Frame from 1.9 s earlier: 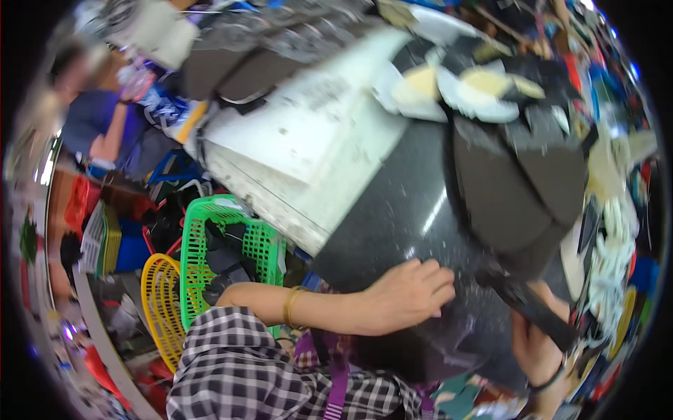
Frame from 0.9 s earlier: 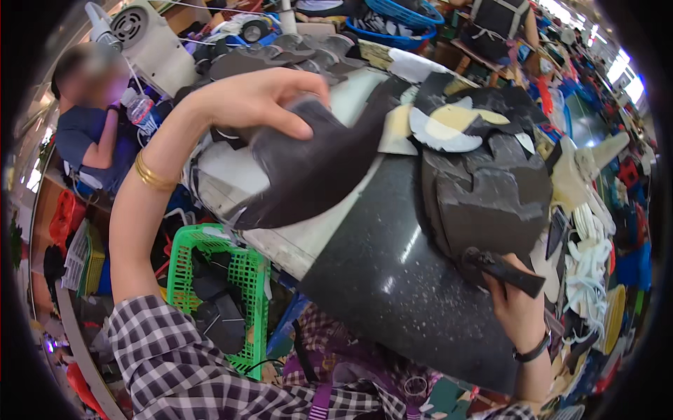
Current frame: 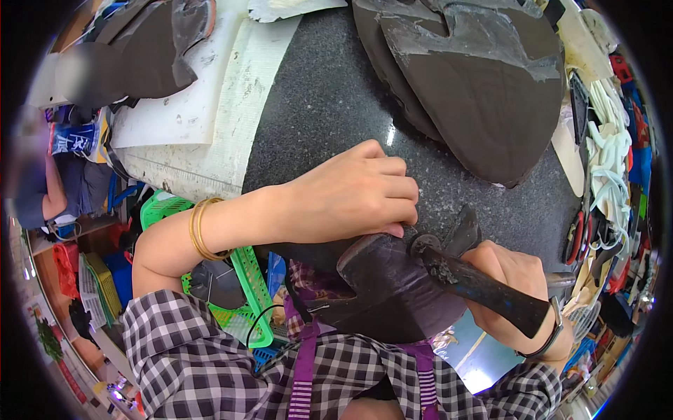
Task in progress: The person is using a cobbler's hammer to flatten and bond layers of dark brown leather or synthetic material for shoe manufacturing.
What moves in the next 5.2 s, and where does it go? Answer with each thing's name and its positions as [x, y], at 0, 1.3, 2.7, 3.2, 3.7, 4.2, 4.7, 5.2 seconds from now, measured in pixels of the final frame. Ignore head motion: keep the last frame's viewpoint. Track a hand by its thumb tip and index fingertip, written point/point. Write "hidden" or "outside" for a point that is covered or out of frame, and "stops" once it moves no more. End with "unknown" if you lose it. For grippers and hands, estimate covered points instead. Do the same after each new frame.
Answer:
cobbler's hammer: [482, 287] [484, 248] [495, 274] [480, 276] [508, 262] [504, 260] [497, 255] [482, 254]
dark brown shoe upper piece: [394, 289] [409, 285] [392, 287] [379, 289] [393, 278] [404, 289] [400, 280] [394, 281]
left hand: [394, 230]/[402, 217] [371, 251]/[386, 234] [390, 232]/[407, 221] [366, 234]/[384, 224] [390, 222]/[408, 215] [390, 241]/[408, 218] [386, 241]/[398, 227] [371, 261]/[383, 244]
right hand: [455, 291]/[471, 271] [459, 250]/[474, 232] [474, 266]/[493, 251] [454, 265]/[477, 255] [489, 260]/[498, 247] [470, 251]/[487, 238] [476, 243]/[484, 232] [464, 246]/[479, 229]

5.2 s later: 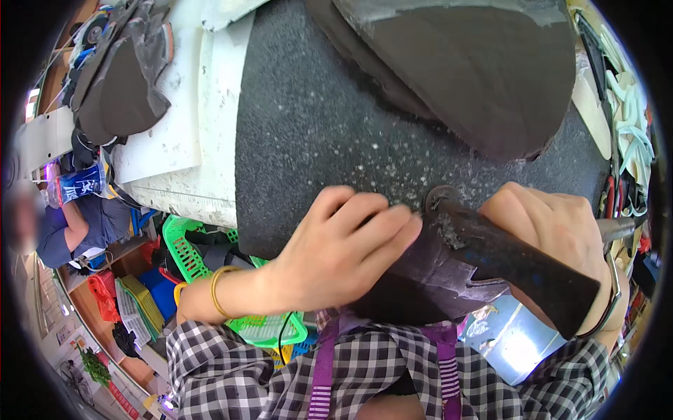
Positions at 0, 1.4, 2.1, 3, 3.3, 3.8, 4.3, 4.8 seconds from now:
cobbler's hammer: [512, 258] [579, 81] [528, 293] [522, 268] [519, 269] [516, 248] [508, 282] [549, 273]
dark brown shoe upper piece: [421, 275] [483, 59] stops
dark brown shoe upper piece: [128, 89] [114, 128] [419, 298] [429, 286] [427, 287] [423, 280] [423, 289] [424, 280]
left hand: [387, 263]/[398, 244] [163, 55]/[171, 37] [388, 249]/[390, 233] [406, 233]/[419, 219] [401, 248]/[415, 237] [392, 256]/[408, 240] [384, 238]/[398, 219] [422, 242]/[447, 231]
right hand: [490, 247]/[508, 226] [561, 80]/[567, 78] [501, 296]/[497, 281] [500, 272]/[505, 256] [503, 269]/[507, 255] [496, 257]/[501, 244] [474, 280]/[487, 262] [527, 280]/[538, 269]

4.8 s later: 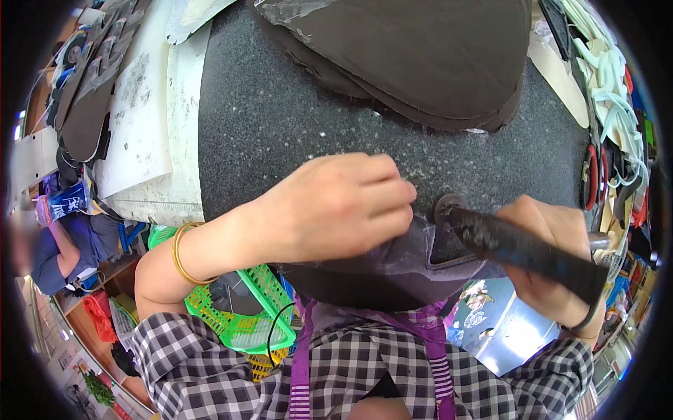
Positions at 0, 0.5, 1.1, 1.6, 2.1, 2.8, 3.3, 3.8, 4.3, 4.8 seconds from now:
cobbler's hammer: [523, 248] [497, 260] [471, 225] [461, 255] [451, 235] [434, 236] [604, 187] [523, 60] [518, 62] [569, 106]
dark brown shoe upper piece: [389, 268] [382, 270] [372, 268] [394, 278] [384, 268] [403, 272] [375, 269] [432, 35] stops
dark brown shoe upper piece: [87, 121] [87, 121] [87, 121] [87, 121] [87, 121] [87, 121] [87, 121] [87, 121] [138, 148] [345, 412]
left hand: [382, 229]/[406, 215] [352, 233]/[369, 215] [331, 237]/[345, 220] [346, 246]/[352, 223] [336, 247]/[338, 232] [338, 274]/[352, 248] [374, 213]/[365, 193] [117, 59]/[118, 43] [119, 110]/[114, 94] [356, 307]/[373, 274]
right hand: [499, 259]/[509, 245] [463, 260]/[481, 239] [444, 233]/[455, 219] [420, 250]/[439, 233] [424, 234]/[432, 215] [408, 240]/[413, 210] [573, 180]/[569, 162] [496, 69]/[491, 52] [490, 69]/[488, 56] [525, 131]/[524, 100]

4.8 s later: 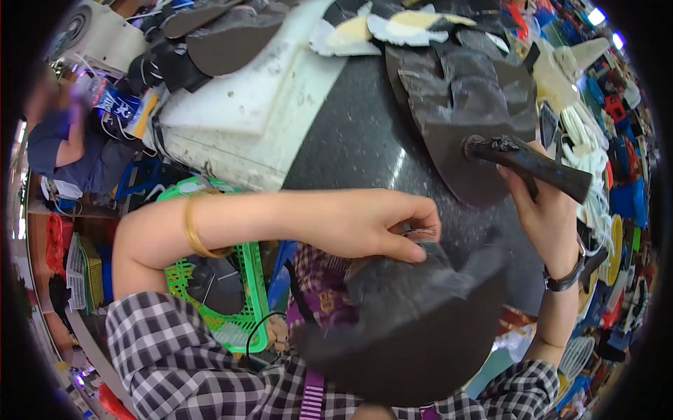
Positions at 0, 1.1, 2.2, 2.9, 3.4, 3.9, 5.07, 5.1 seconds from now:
cobbler's hammer: [528, 163] [479, 278] [468, 280] [469, 284] [485, 286] [479, 287] [479, 274] [483, 275]
dark brown shoe upper piece: [410, 325] [408, 263] [409, 270] [405, 266] [421, 269] [412, 267] [415, 261] [418, 263]
left hand: [412, 257]/[424, 240] [397, 233]/[406, 223] [357, 204]/[363, 198] [406, 221]/[416, 213] [311, 276]/[334, 264] [413, 224]/[411, 223] [395, 243]/[409, 231] [394, 246]/[409, 234]
right hand: [509, 174]/[509, 160] [461, 282]/[467, 266] [449, 281]/[461, 268] [456, 287]/[462, 270] [463, 286]/[473, 271] [454, 285]/[467, 270] [461, 269]/[469, 256] [463, 268]/[470, 255]

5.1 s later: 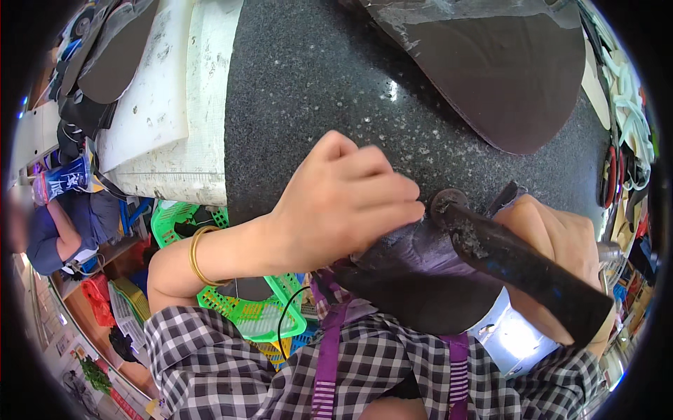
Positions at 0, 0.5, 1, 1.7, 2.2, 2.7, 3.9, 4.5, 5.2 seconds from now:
cobbler's hammer: [523, 266] [521, 259] [517, 241] [533, 248] [533, 232] [514, 239] [532, 217] [523, 201] [503, 199]
dark brown shoe upper piece: [421, 275] [427, 273] [419, 270] [400, 260] [396, 259] [403, 263] [413, 254] [438, 260] [424, 249]
left hand: [388, 225]/[405, 206] [378, 221]/[392, 203] [381, 207]/[388, 189] [401, 212]/[429, 194] [382, 216]/[400, 197] [368, 214]/[385, 196] [376, 202]/[397, 176] [403, 215]/[396, 202] [388, 247]/[406, 227]
right hand: [493, 250]/[503, 236] [480, 245]/[498, 231] [488, 240]/[488, 226] [513, 238]/[525, 227] [502, 236]/[522, 219] [481, 238]/[501, 217] [489, 200]/[505, 192] [487, 202]/[503, 185] [497, 216]/[507, 189]

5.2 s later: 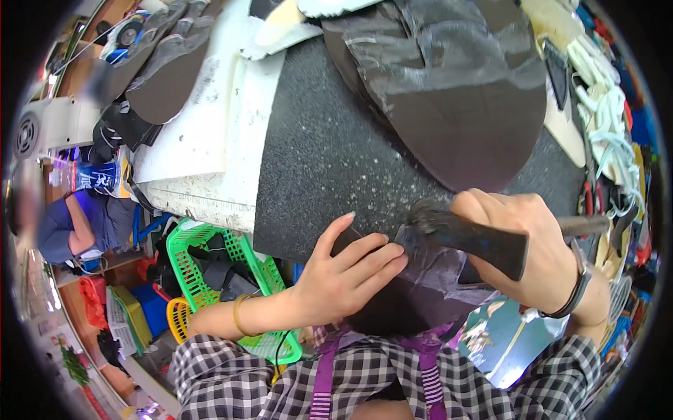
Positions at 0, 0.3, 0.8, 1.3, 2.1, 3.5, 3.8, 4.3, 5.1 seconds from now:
cobbler's hammer: [470, 236] [553, 247] [516, 108] [518, 111] [473, 290] [495, 289] [494, 276] [477, 277] [509, 282]
dark brown shoe upper piece: [415, 286] [397, 293] [454, 93] stops
dark brown shoe upper piece: [166, 82] [166, 82] [166, 82] [192, 114] [395, 294] [419, 296] [408, 289] [409, 288] [398, 290]
left hand: [383, 277]/[397, 261] [394, 253]/[400, 225] [236, 8]/outside [160, 89]/[149, 76] [400, 255]/[406, 230] [388, 262]/[403, 254] [381, 263]/[401, 248] [378, 261]/[386, 245] [397, 243]/[410, 235]
right hand: [466, 250]/[471, 228] [536, 260]/[541, 244] [502, 113]/[504, 109] [502, 124]/[504, 117] [459, 300]/[464, 280] [469, 290]/[482, 270] [466, 277]/[476, 257] [453, 276]/[468, 260] [482, 279]/[493, 263]

